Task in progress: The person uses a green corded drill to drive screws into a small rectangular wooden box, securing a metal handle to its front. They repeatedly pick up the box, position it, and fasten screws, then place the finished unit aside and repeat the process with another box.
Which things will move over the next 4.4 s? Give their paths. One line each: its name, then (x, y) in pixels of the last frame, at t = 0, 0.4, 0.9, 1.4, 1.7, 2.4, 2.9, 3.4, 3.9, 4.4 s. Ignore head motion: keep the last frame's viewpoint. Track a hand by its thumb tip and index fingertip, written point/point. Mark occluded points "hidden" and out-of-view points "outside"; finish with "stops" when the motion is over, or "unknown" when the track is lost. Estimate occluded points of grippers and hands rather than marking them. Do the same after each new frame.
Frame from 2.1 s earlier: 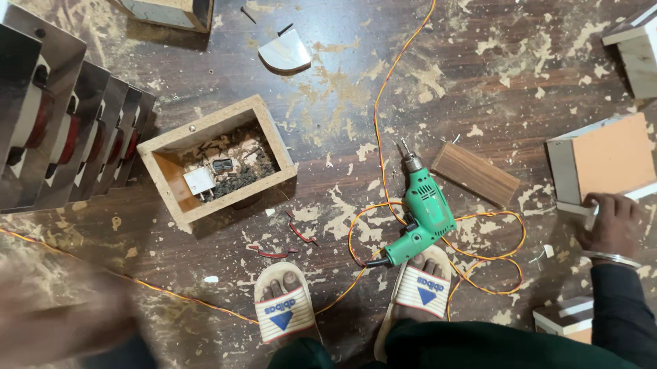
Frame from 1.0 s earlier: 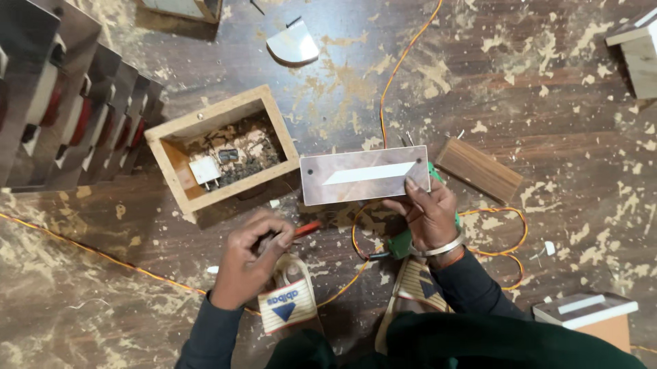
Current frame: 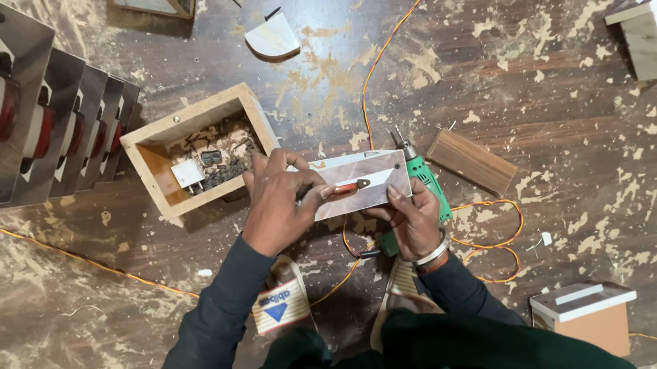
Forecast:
green corded drill: (425, 184) (425, 184) (425, 184) (425, 184) (425, 184) (424, 195) (435, 202) (486, 246) (432, 252) (501, 242)
small wooden drawer box with white-striped front: (354, 184) (351, 187) (347, 227) (337, 195) stops
red metal handle: (343, 189) (343, 192) (327, 188) stops
left hand: (327, 190)/(321, 191) (334, 192)/(316, 178) (311, 271)/(287, 211) (303, 237)/(280, 175) (256, 208)/(240, 175) (233, 159)/(237, 149) (200, 147)/(205, 145) (242, 173)/(243, 160) (282, 191)/(296, 186) (298, 194)/(295, 172)
right hand: (394, 190)/(390, 184) (395, 193)/(385, 185) (399, 238)/(389, 221) (389, 205)/(381, 191) (433, 228)/(429, 218) (413, 207)/(429, 201) (445, 216)/(434, 200) (494, 276)/(515, 222) (447, 274)/(478, 223) (502, 270)/(515, 227)

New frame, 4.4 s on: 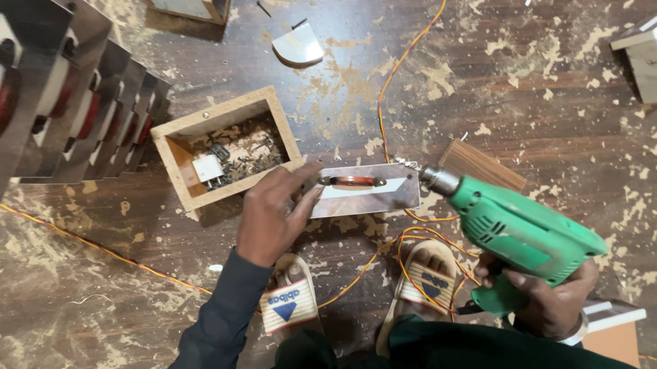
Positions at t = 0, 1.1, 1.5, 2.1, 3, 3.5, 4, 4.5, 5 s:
green corded drill: (518, 236) (530, 247) (526, 242) (510, 232) (496, 225) (469, 233) (463, 237) (453, 221) (465, 229)
small wooden drawer box with white-striped front: (359, 190) (358, 189) (356, 188) (353, 188) (348, 186) (345, 182) (343, 167) (338, 157) (339, 166)
red metal handle: (352, 181) (357, 187) (356, 187) (356, 187) (356, 187) (356, 188) (357, 192) stops
left hand: (318, 190)/(316, 169) (332, 199)/(331, 181) (332, 200)/(332, 180) (332, 198)/(334, 180) (333, 198)/(335, 181) (332, 200)/(333, 182) (330, 205)/(333, 184) (331, 200)/(331, 183) (332, 206)/(330, 189)
right hand: (515, 272)/(527, 231) (547, 286)/(565, 223) (551, 285)/(564, 216) (568, 281)/(545, 198) (569, 272)/(518, 187) (534, 287)/(478, 209) (524, 339)/(474, 248) (504, 323)/(456, 238) (532, 274)/(471, 223)

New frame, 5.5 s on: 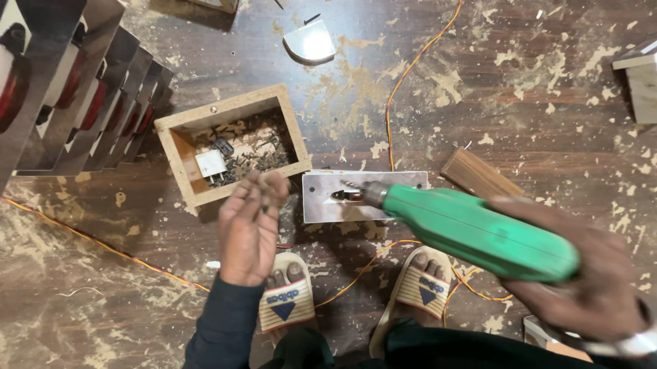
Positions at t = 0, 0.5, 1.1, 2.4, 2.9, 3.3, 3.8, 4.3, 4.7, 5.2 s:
green corded drill: (472, 231) (454, 225) (465, 223) (478, 247) (465, 244) (485, 239) (460, 230) (425, 237) (420, 217) (400, 221)
small wooden drawer box with white-striped front: (354, 197) (354, 197) (354, 197) (354, 197) (354, 197) (354, 197) (353, 195) (338, 193) (331, 172) (324, 169)
left hand: (256, 189)/(263, 176) (291, 195)/(304, 183) (298, 191)/(308, 184) (304, 183)/(320, 180) (304, 182)/(324, 183) (339, 199)/(346, 195) (321, 229)/(348, 194) (328, 233)/(323, 168) (329, 221)/(329, 169) (344, 216)/(331, 168)
right hand: (504, 270)/(510, 205) (494, 267)/(481, 198) (510, 274)/(494, 197) (494, 284)/(502, 215) (483, 284)/(499, 224) (528, 285)/(513, 204) (518, 271)/(465, 192) (500, 270)/(426, 209) (497, 252)/(412, 191) (487, 239)/(395, 200)

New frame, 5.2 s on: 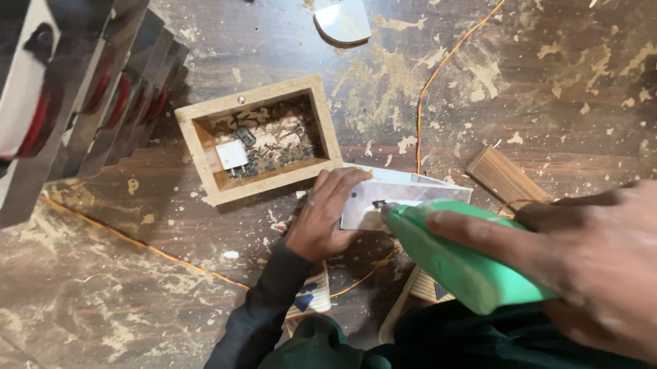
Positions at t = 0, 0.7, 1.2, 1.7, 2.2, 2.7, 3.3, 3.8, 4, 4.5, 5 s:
green corded drill: (462, 256) (541, 234) (485, 223) (496, 225) stops
small wooden drawer box with white-striped front: (385, 197) (409, 211) (411, 224) (395, 222) (412, 222) (417, 224) (418, 225) (401, 157) (78, 250) hidden (212, 156)
left hand: (376, 222)/(367, 173) (361, 230)/(364, 177) (354, 249)/(357, 202) (346, 240)/(333, 204) (355, 242)/(344, 209) (361, 251)/(347, 211) (356, 253)/(340, 215) (305, 307)/(260, 281) (76, 366)/outside outside (287, 248)/(291, 235)
right hand: (544, 273)/(440, 218) (524, 246)/(540, 219) (480, 235)/(486, 228) (439, 237)/(444, 227) (460, 238)/(466, 224) (467, 243)/(472, 228) (472, 248)/(478, 231) (537, 215)/(567, 176) (464, 168)/(520, 75) (391, 206)/(395, 137) (483, 244)/(509, 230)

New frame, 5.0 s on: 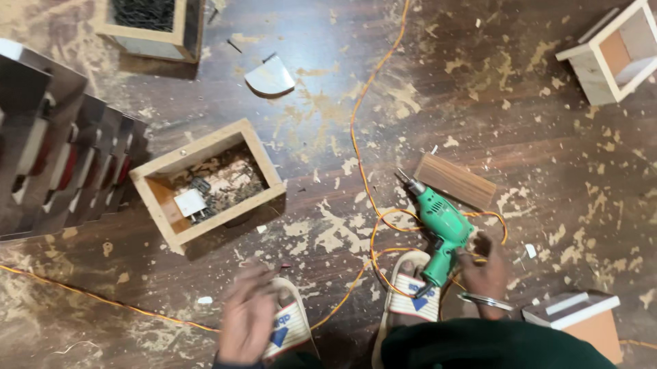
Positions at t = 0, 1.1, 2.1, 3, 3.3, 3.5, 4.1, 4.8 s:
green corded drill: (443, 225) (388, 258) (392, 253) (388, 250) (368, 245) stops
small wooden drawer box with white-striped front: (613, 53) (613, 53) (613, 53) (613, 53) (613, 53) (613, 53) (580, 61) (390, 185)
left hand: (252, 278)/(255, 265) (305, 246)/(304, 230) (308, 224)/(316, 227) (303, 220)/(310, 226) (295, 221)/(299, 219) (294, 223)/(296, 221) (290, 225)/(297, 220) (303, 238)/(298, 224)
right hand: (447, 243)/(469, 225) (393, 283)/(403, 244) (399, 279)/(408, 239) (390, 271)/(400, 233) (403, 234)/(403, 215) (504, 95)/(527, 63) (514, 84)/(561, 74) (450, 162)/(429, 160)

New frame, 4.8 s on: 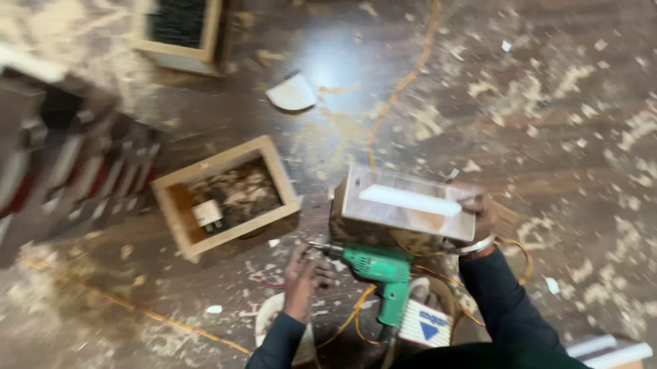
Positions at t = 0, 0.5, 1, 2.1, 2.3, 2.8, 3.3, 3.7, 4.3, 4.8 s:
small wooden drawer box with white-striped front: (406, 208) (368, 223) (372, 246) (356, 228) (354, 229) (386, 209) (379, 222) (363, 221) (380, 222) (368, 222)
red metal handle: (269, 284) (269, 284) (269, 284) (269, 284) (269, 284) (269, 284) (269, 284) (271, 285) (369, 232) (358, 213)
left hand: (314, 253)/(310, 237) (294, 258)/(299, 247) (272, 243)/(260, 229) (262, 249)/(265, 234) (258, 262)/(259, 251) (255, 265)/(256, 258) (251, 266)/(254, 256) (256, 266)/(260, 261) (358, 223)/(379, 216) (341, 240)/(341, 188)
right hand: (469, 189)/(447, 184) (417, 190)/(397, 187) (407, 257)/(411, 236) (388, 234)/(392, 192) (388, 235)/(395, 198) (419, 214)/(432, 189) (418, 224)/(425, 198) (403, 229)/(415, 192) (377, 284)/(404, 250) (381, 270)/(382, 254)

